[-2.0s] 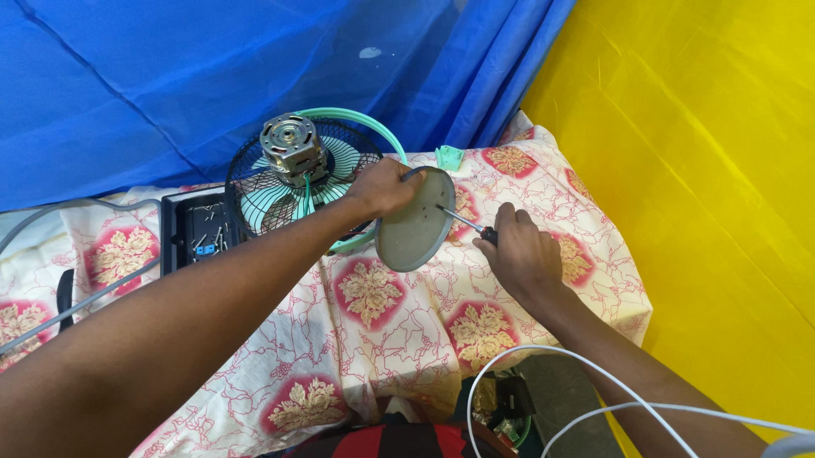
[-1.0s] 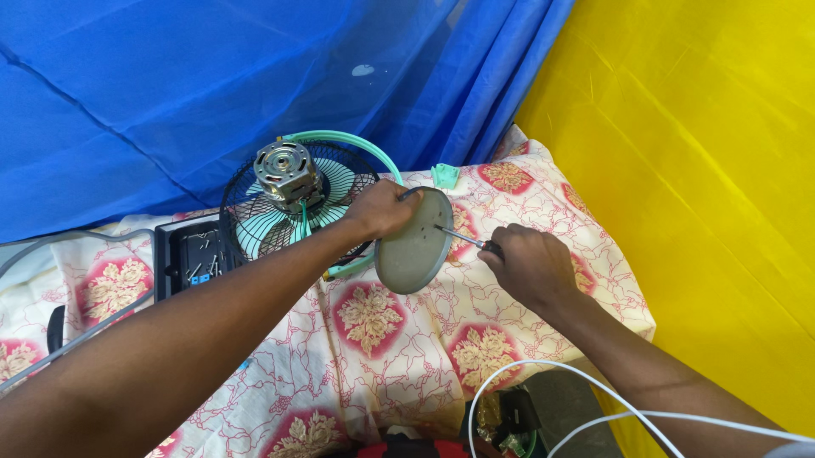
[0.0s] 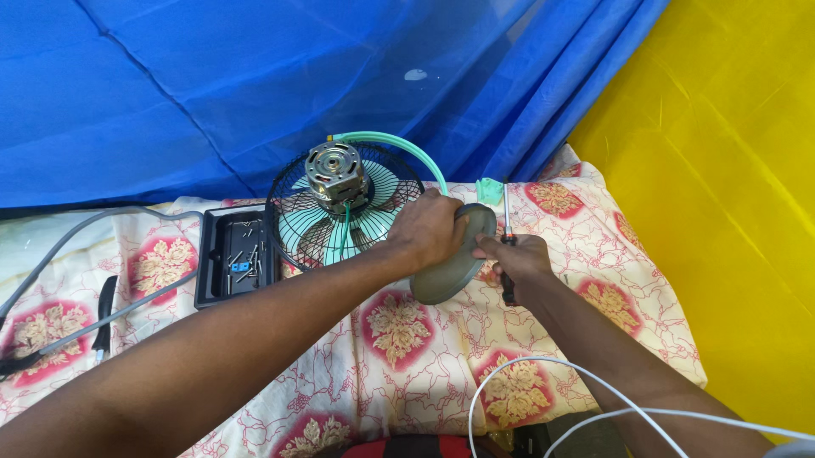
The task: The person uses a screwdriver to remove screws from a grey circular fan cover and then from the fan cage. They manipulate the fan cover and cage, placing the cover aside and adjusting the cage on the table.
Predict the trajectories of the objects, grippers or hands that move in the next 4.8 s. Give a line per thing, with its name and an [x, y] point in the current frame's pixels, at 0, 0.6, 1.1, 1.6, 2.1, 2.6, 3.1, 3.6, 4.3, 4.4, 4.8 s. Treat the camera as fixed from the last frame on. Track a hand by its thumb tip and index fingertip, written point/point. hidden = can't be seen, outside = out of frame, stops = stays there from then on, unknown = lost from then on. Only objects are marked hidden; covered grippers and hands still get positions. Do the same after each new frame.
black-handled screwdriver: [508, 242] [503, 246] [507, 241] [503, 247] [500, 249] [497, 245] [399, 208] [431, 205] [515, 259] stops
grey circular fan cover: [453, 254] [452, 258] [452, 259] [451, 261] [447, 261] [442, 272] [446, 314] [446, 314] [463, 295] stops
left hand: [466, 222]/[455, 216] [465, 224]/[453, 220] [465, 226]/[456, 226] [464, 227]/[456, 229] [452, 224]/[446, 229] [432, 246]/[418, 224] [376, 219]/[377, 204] [227, 234]/[227, 225] [448, 197]/[449, 189] [456, 209]/[457, 201] [462, 220]/[460, 209]
right hand: [479, 240]/[483, 256] [478, 245]/[479, 255] [478, 246]/[488, 238] [471, 254]/[479, 246] [476, 250]/[478, 252] [474, 241]/[477, 243] [379, 212]/[385, 217] [407, 201]/[414, 211] [490, 258]/[517, 273] [489, 262]/[509, 281] [491, 258]/[504, 273]

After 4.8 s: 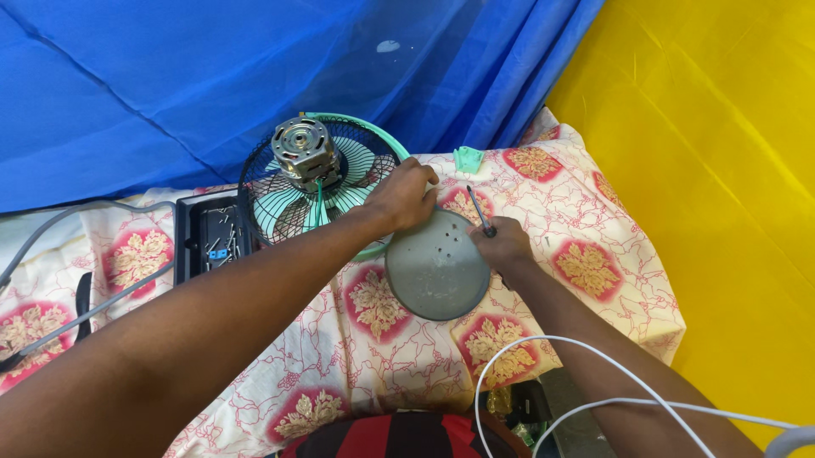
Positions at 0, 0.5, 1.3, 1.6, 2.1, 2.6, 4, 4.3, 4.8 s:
black-handled screwdriver: [488, 229] [545, 205] [595, 218] [500, 200] [467, 229] [446, 256] [449, 257] [453, 244] [467, 190]
grey circular fan cover: [438, 263] [480, 200] [538, 248] stops
fan cage with motor and green bracket: [318, 181] [318, 181] [318, 181] [322, 183] [328, 192] [333, 195] [356, 207] [358, 215] [378, 224]
left hand: [434, 193]/[433, 182] [453, 177]/[443, 166] [415, 155]/[417, 141] [351, 145]/[268, 99] [338, 160]/[288, 124] [352, 157]/[294, 123] [294, 153]/[275, 138] [290, 162]/[268, 172] [287, 219]/[288, 241]
right hand: [466, 229]/[480, 242] [527, 192]/[529, 208] [574, 223]/[603, 221] [486, 210]/[502, 212] [443, 218]/[447, 243] [422, 240]/[422, 252] [430, 230]/[431, 243] [433, 241]/[438, 238] [448, 192]/[453, 183]

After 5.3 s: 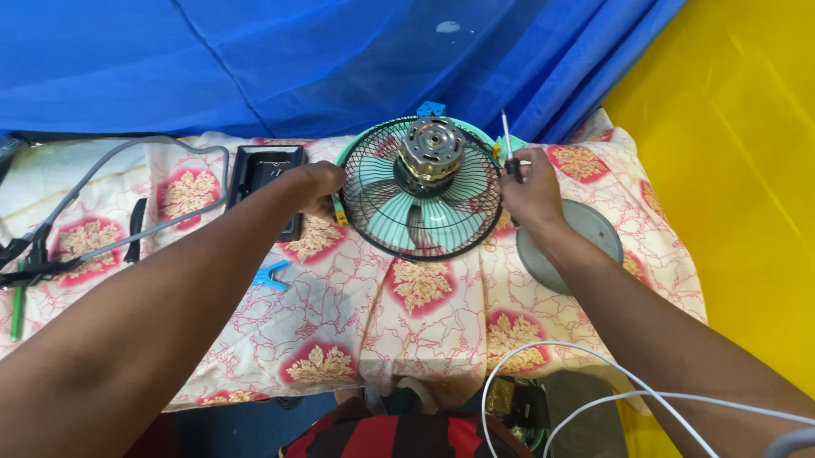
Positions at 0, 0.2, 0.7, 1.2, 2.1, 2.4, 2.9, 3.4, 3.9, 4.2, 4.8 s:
black-handled screwdriver: [512, 163] [517, 160] [465, 140] [351, 254] [329, 252] [326, 249] [326, 252] [320, 254] [324, 251] [329, 255] [325, 259]
fan cage with motor and green bracket: [422, 187] [421, 184] [413, 181] [411, 186] [402, 184] stops
left hand: [347, 186]/[346, 195] [354, 177]/[344, 181] [331, 156]/[332, 179] [331, 170]/[333, 200] [319, 183]/[322, 189] [319, 183]/[324, 190] [317, 188]/[326, 192] [319, 190]/[326, 196] [322, 190]/[327, 201] stops
right hand: [503, 177]/[513, 158] [512, 176]/[520, 150] [465, 163]/[475, 131] [351, 268]/[353, 243] [326, 265]/[337, 249] [329, 257]/[331, 254] [323, 258]/[333, 250] [331, 250]/[307, 257] [327, 251]/[324, 268] [317, 262]/[344, 263] [314, 268]/[328, 276]

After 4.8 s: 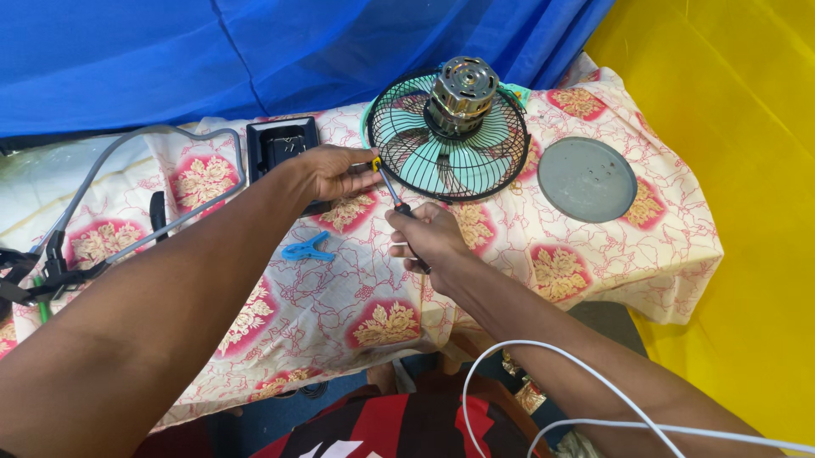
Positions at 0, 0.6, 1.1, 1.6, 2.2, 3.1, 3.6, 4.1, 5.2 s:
left hand: [376, 152]/[377, 162] [378, 151]/[377, 159] [381, 152]/[382, 160] [381, 158]/[379, 164] [380, 154]/[378, 161] [381, 152]/[378, 152] [381, 149]/[377, 148] [381, 149]/[379, 150] [377, 148]/[376, 141]
right hand: [392, 218]/[405, 225] [392, 206]/[408, 209] [414, 203]/[407, 216] [424, 200]/[409, 222] [422, 200]/[409, 220] [417, 204]/[411, 227] [406, 209]/[408, 227] [408, 202]/[402, 224] [414, 193]/[414, 218]

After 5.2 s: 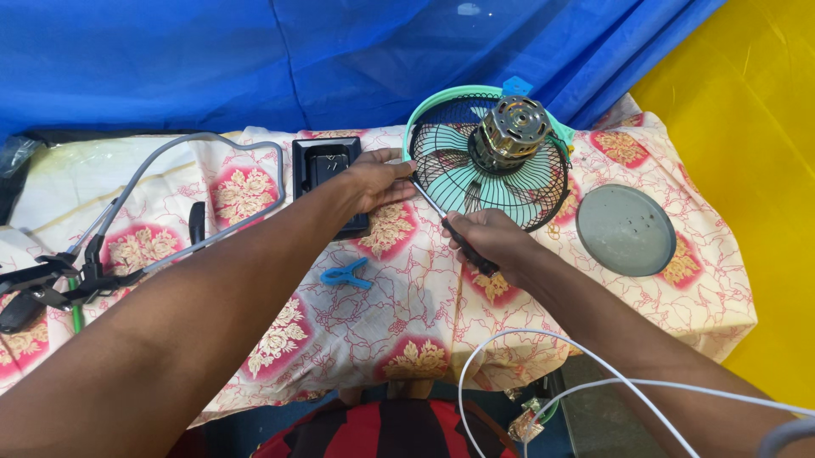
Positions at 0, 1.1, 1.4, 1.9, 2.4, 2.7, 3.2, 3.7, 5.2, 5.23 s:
black-handled screwdriver: [447, 220] [418, 212] [419, 213] [421, 215] [413, 220] [414, 218] [420, 212] [415, 209] stops
fan cage with motor and green bracket: [489, 165] [469, 161] [470, 162] [473, 158] stops
left hand: [415, 165]/[413, 158] [393, 154]/[394, 147] [394, 157]/[392, 153] [398, 159]/[392, 148] [404, 159]/[399, 151] [403, 157]/[401, 155] [395, 145]/[396, 152] stops
right hand: [450, 214]/[447, 239] [423, 206]/[417, 230] [422, 207]/[417, 229] [420, 213]/[416, 234] [414, 216]/[408, 236] [416, 213]/[406, 234] [425, 208]/[412, 228] [420, 204]/[408, 226] [420, 203]/[402, 222] [419, 202]/[401, 221]

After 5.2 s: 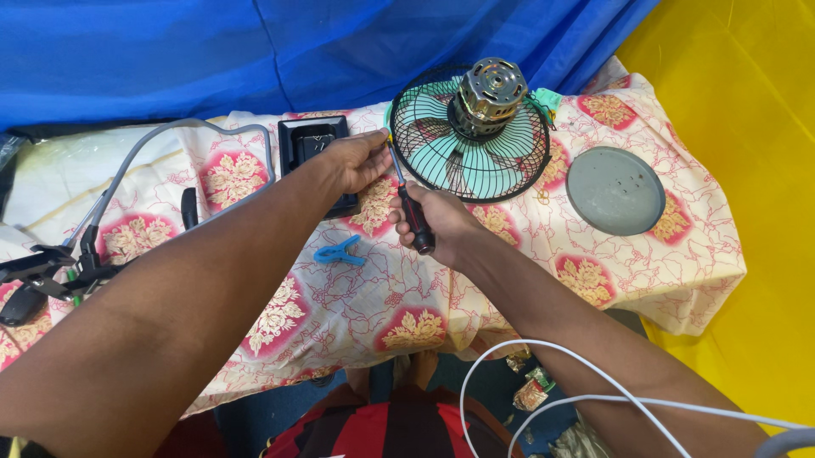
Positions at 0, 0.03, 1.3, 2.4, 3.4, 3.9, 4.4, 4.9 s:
left hand: [385, 132]/[387, 136] [385, 132]/[387, 136] [391, 141]/[389, 145] [389, 140]/[393, 144] [390, 144]/[389, 155] [392, 148]/[398, 155] [339, 131]/[332, 149] [374, 118]/[373, 132]
right hand: [414, 184]/[397, 205] [413, 183]/[396, 204] [407, 188]/[386, 207] [384, 194]/[391, 210] [399, 190]/[397, 207] [391, 202]/[395, 210] [387, 203]/[394, 214] [406, 192]/[407, 208]

